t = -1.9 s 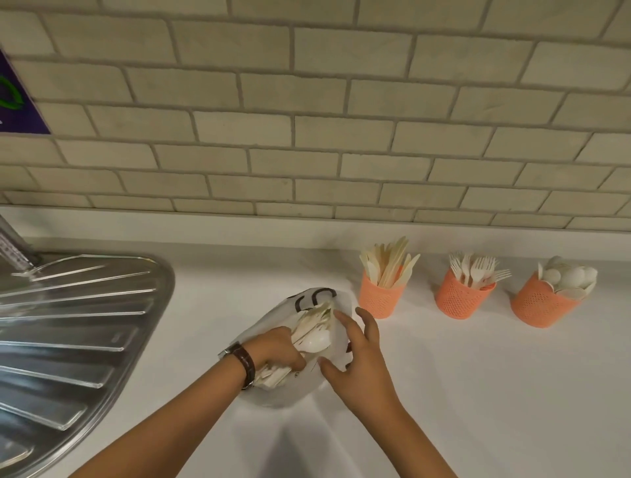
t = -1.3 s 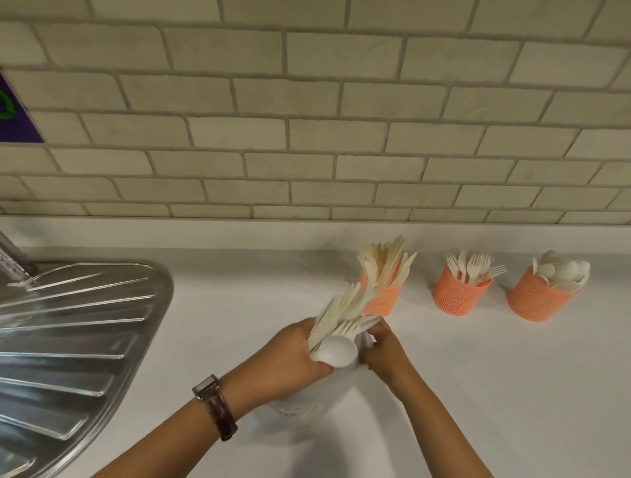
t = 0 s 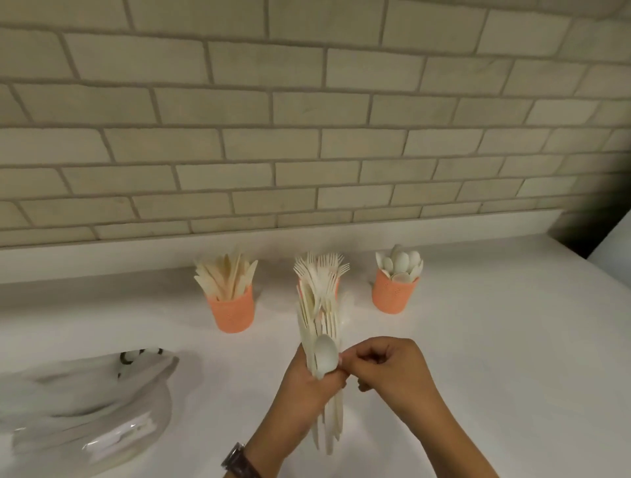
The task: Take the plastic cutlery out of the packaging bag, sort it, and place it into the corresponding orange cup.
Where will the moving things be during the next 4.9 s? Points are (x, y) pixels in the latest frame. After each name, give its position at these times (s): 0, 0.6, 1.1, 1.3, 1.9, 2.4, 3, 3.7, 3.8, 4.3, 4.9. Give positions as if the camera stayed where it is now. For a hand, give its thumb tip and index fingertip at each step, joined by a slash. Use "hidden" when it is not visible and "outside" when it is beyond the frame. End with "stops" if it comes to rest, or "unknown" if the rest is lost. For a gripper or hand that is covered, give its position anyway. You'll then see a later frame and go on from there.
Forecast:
large bunch of mixed plastic cutlery: (322, 350) (288, 336) (150, 342) (146, 338) (148, 339) (128, 350) (184, 336) (179, 342) (179, 349) (143, 362) (157, 346)
cream plastic knife: hidden (309, 330) (229, 245) (225, 267) hidden hidden hidden hidden hidden hidden hidden
cream plastic knife: hidden hidden hidden hidden hidden hidden hidden hidden hidden (223, 257) (226, 275)
left hand: (345, 372)/(343, 355) (317, 335)/(322, 326) (176, 331)/(176, 331) (173, 331)/(174, 332) (176, 326)/(174, 331) (154, 339)/(157, 337) (206, 335)/(211, 333) (195, 336)/(217, 322) (201, 336)/(215, 320) (168, 345)/(171, 342) (188, 336)/(186, 340)
right hand: (333, 358)/(336, 363) (306, 337)/(314, 338) (234, 244)/(232, 244) (225, 279)/(221, 279) (222, 324)/(262, 286) (205, 306)/(232, 277) (214, 313)/(219, 320) (195, 342)/(197, 342) (196, 342)/(197, 344) (224, 263)/(225, 263) (230, 280)/(232, 278)

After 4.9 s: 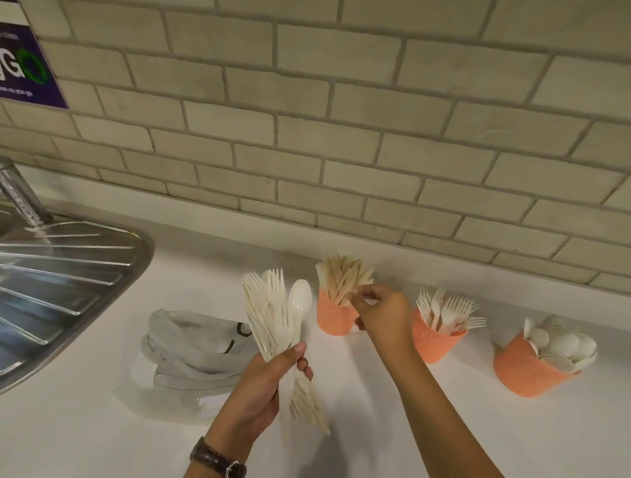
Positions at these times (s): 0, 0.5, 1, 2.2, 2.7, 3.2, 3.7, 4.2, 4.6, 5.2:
large bunch of mixed plastic cutlery: (282, 345) (406, 373) (502, 380) (556, 403) (585, 411) (548, 426) (524, 427) (433, 392) (439, 386) (461, 386)
white plastic spoon: hidden (433, 358) outside (593, 366) hidden hidden hidden hidden hidden hidden
few white plastic forks: hidden hidden hidden hidden hidden (551, 387) (527, 392) (490, 302) (459, 317) hidden
left hand: (312, 347)/(306, 348) (439, 400)/(442, 382) (541, 383)/(519, 381) (589, 413)/(577, 411) outside/(615, 424) outside/(567, 421) (605, 470)/(546, 424) (473, 396)/(443, 380) (480, 395)/(453, 380) (502, 410)/(477, 363)
right hand: (353, 295)/(354, 293) (422, 374)/(423, 382) outside (578, 374)/(591, 381) (584, 414)/(580, 412) (542, 410)/(548, 422) (530, 415)/(521, 407) (482, 311)/(491, 315) (464, 333)/(466, 333) (475, 359)/(477, 357)

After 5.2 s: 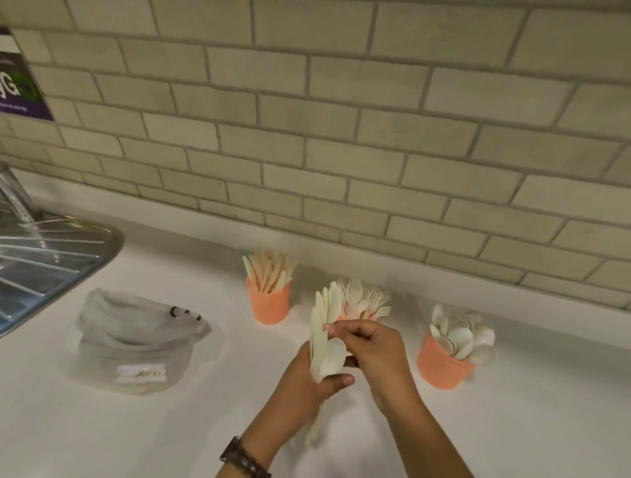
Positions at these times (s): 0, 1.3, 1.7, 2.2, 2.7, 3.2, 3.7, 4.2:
large bunch of mixed plastic cutlery: (323, 357) (293, 345) (319, 358) (333, 358) (358, 358) (367, 366) (312, 346) (200, 323)
white plastic spoon: hidden (298, 308) (333, 308) (499, 338) (480, 356) hidden hidden hidden
left hand: (354, 378)/(344, 338) (317, 341)/(312, 332) (336, 350)/(341, 346) (349, 341)/(352, 341) (382, 356)/(379, 344) (389, 383)/(399, 368) (332, 363)/(327, 329) (216, 310)/(234, 308)
right hand: (325, 329)/(326, 327) (365, 311)/(370, 302) (329, 318)/(325, 320) (491, 346)/(493, 347) (468, 378)/(475, 400) (377, 345)/(384, 356) (324, 340)/(315, 336) (235, 304)/(233, 303)

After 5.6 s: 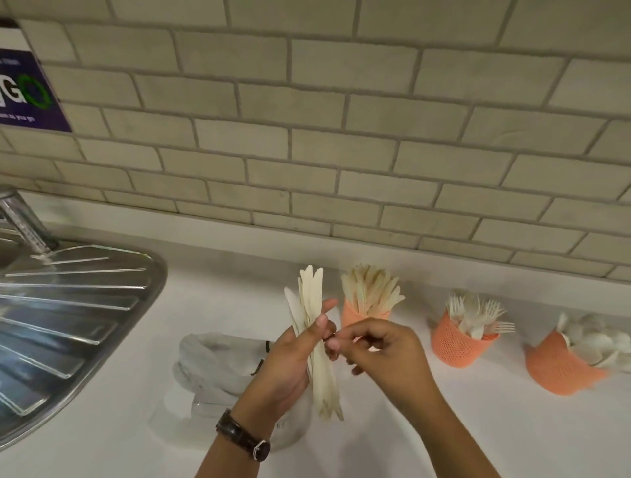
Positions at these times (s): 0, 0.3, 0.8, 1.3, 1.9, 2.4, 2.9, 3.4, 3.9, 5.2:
large bunch of mixed plastic cutlery: (317, 340) (328, 343) (336, 355) (332, 351) (310, 343) (271, 326) (275, 335) (264, 341) (305, 344) (584, 404)
bunch of cream plastic knives: hidden hidden (346, 342) (347, 340) (369, 332) (406, 323) (412, 291) (368, 293) hidden hidden
white plastic fork: hidden hidden hidden hidden (315, 309) (275, 296) (278, 300) (268, 310) (309, 315) outside
white plastic spoon: hidden hidden (312, 353) (315, 354) (299, 347) (266, 337) (270, 345) (257, 353) (297, 351) (578, 394)
left hand: (329, 312)/(338, 301) (344, 324)/(359, 326) (346, 356)/(365, 316) (348, 336)/(349, 312) (320, 317)/(332, 297) (282, 303)/(289, 281) (286, 309)/(296, 283) (274, 318)/(282, 295) (325, 326)/(334, 313) (586, 400)/(596, 388)
right hand: (328, 344)/(333, 340) (329, 356)/(331, 364) (347, 343)/(338, 336) (341, 349)/(337, 331) (365, 337)/(351, 323) (434, 319)/(423, 298) (407, 309)/(414, 298) (366, 304)/(364, 312) (364, 337)/(360, 330) outside

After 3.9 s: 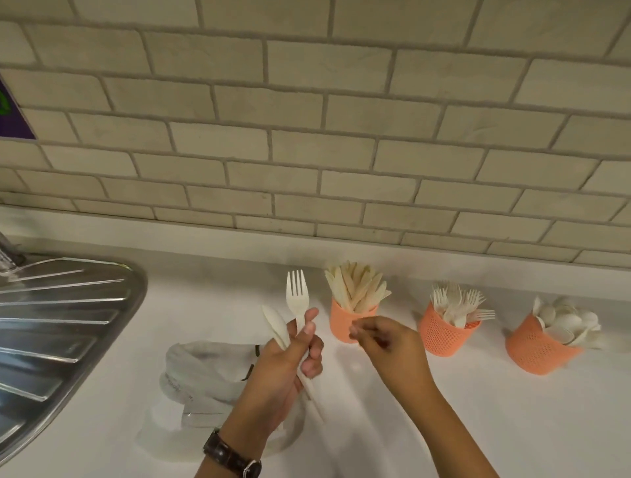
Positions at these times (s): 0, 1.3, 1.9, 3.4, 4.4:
large bunch of mixed plastic cutlery: (296, 345) (560, 381) (500, 352) hidden hidden
white plastic fork: (299, 315) outside (557, 313) hidden hidden
white plastic spoon: (289, 353) (554, 372) (498, 344) outside hidden
cream plastic knife: hidden (573, 401) (498, 358) (562, 372) (437, 330)
left hand: (315, 326)/(323, 312) (562, 377)/(570, 365) (506, 351)/(506, 343) (552, 365)/(555, 352) (451, 343)/(438, 329)
right hand: (353, 333)/(349, 327) outside (559, 313)/(568, 309) outside (581, 420)/(575, 393)

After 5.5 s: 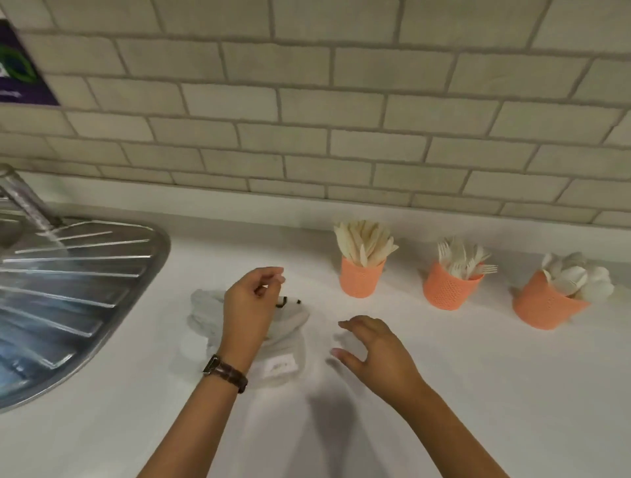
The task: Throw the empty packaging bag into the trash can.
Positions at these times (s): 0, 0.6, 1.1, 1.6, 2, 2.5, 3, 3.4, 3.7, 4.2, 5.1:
translucent plastic packaging bag: (251, 337) (227, 332) (247, 330) (253, 348) (255, 352) (264, 344) (259, 348) (268, 344) (276, 347) (228, 352) (228, 352)
small bunch of plastic forks: hidden hidden hidden (238, 371) (238, 371) (238, 371) (279, 345) (283, 338) (261, 300) (339, 310) (514, 332)
cream plastic knife: hidden hidden hidden hidden hidden hidden hidden hidden hidden (329, 300) (409, 252)
left hand: (278, 277)/(285, 270) (124, 360)/(133, 349) (217, 307)/(222, 304) (187, 361)/(205, 316) (218, 383)/(223, 322) (256, 344)/(266, 324) (259, 351)/(260, 339) (252, 352)/(264, 331) (265, 307)/(273, 315) (325, 299)/(339, 307) (414, 254)/(410, 251)
right hand: (330, 347)/(336, 318) (219, 389)/(241, 319) (262, 371)/(259, 354) (283, 403)/(279, 393) (275, 357)/(291, 335) (311, 334)/(309, 313) (302, 336)/(295, 313) (317, 321)/(309, 299) (289, 326)/(287, 298) (350, 318)/(342, 332) (507, 322)/(497, 329)

